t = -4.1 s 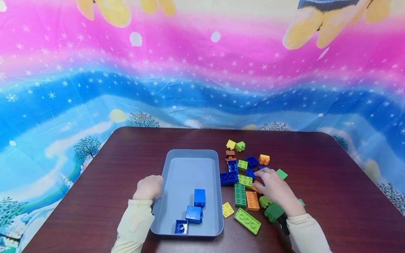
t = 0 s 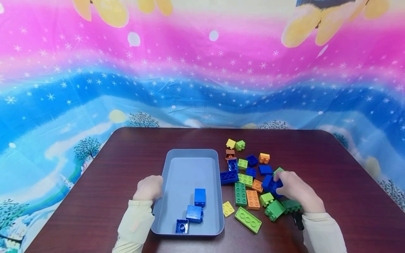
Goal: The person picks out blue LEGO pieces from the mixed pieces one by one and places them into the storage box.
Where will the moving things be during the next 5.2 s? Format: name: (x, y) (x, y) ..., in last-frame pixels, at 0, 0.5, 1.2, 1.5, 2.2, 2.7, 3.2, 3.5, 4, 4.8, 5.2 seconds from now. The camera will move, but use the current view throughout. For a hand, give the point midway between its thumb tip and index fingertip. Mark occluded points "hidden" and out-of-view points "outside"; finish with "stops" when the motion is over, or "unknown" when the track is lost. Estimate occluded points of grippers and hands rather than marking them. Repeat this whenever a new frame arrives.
blue rectangular LEGO brick: (277, 188) (276, 187) (273, 184) (272, 184) (268, 183) (263, 183) (257, 184) (254, 185) (250, 187) (246, 189) (243, 190)
right hand: (279, 187) (277, 186) (273, 186) (272, 184) (267, 183) (262, 184) (256, 186) (253, 187) (249, 189) (245, 192) (242, 193)

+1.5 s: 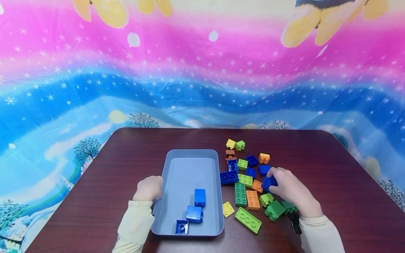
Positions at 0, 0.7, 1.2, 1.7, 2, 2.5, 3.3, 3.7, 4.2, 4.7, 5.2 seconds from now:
blue rectangular LEGO brick: (271, 184) (267, 183) (263, 183) (257, 184) (254, 185) (250, 187) (246, 189) (243, 190) (239, 192) (235, 194) (232, 197)
right hand: (272, 184) (267, 184) (262, 185) (256, 186) (253, 187) (249, 190) (245, 192) (242, 193) (239, 194) (236, 195) (230, 200)

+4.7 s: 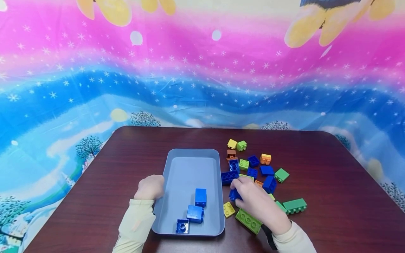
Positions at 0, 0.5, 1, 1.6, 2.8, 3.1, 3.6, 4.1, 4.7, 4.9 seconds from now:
blue rectangular LEGO brick: (236, 195) (233, 197) (226, 203) (219, 208) (214, 222) stops
right hand: (237, 196) (231, 200) (226, 204) (220, 209) (211, 221) (210, 221) (210, 223) (212, 214) (217, 205) (219, 203)

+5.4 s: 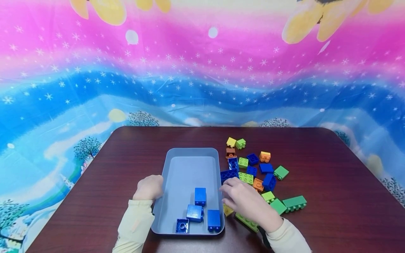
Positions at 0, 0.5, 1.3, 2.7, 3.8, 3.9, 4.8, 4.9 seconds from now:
right hand: (223, 197) (227, 193) (240, 183) (255, 177) (260, 185) (262, 186) (268, 189) (269, 189)

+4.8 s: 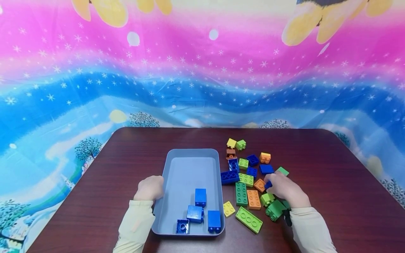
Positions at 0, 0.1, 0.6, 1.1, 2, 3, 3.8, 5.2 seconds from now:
blue rectangular LEGO brick: (270, 184) (270, 184) (271, 185) (270, 185) (269, 184) (260, 180) (248, 181) (230, 184)
right hand: (268, 189) (269, 190) (269, 189) (268, 186) (268, 183) (260, 180) (247, 180) (229, 188)

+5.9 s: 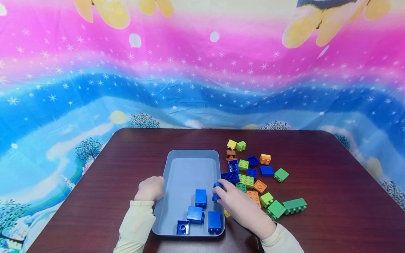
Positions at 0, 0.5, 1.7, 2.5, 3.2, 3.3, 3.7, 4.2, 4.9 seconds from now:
blue rectangular LEGO brick: (218, 192) (216, 198) (215, 202) stops
right hand: (216, 198) (214, 203) (214, 208) (215, 207) (228, 195) (230, 193) (238, 188) (245, 183) (254, 176)

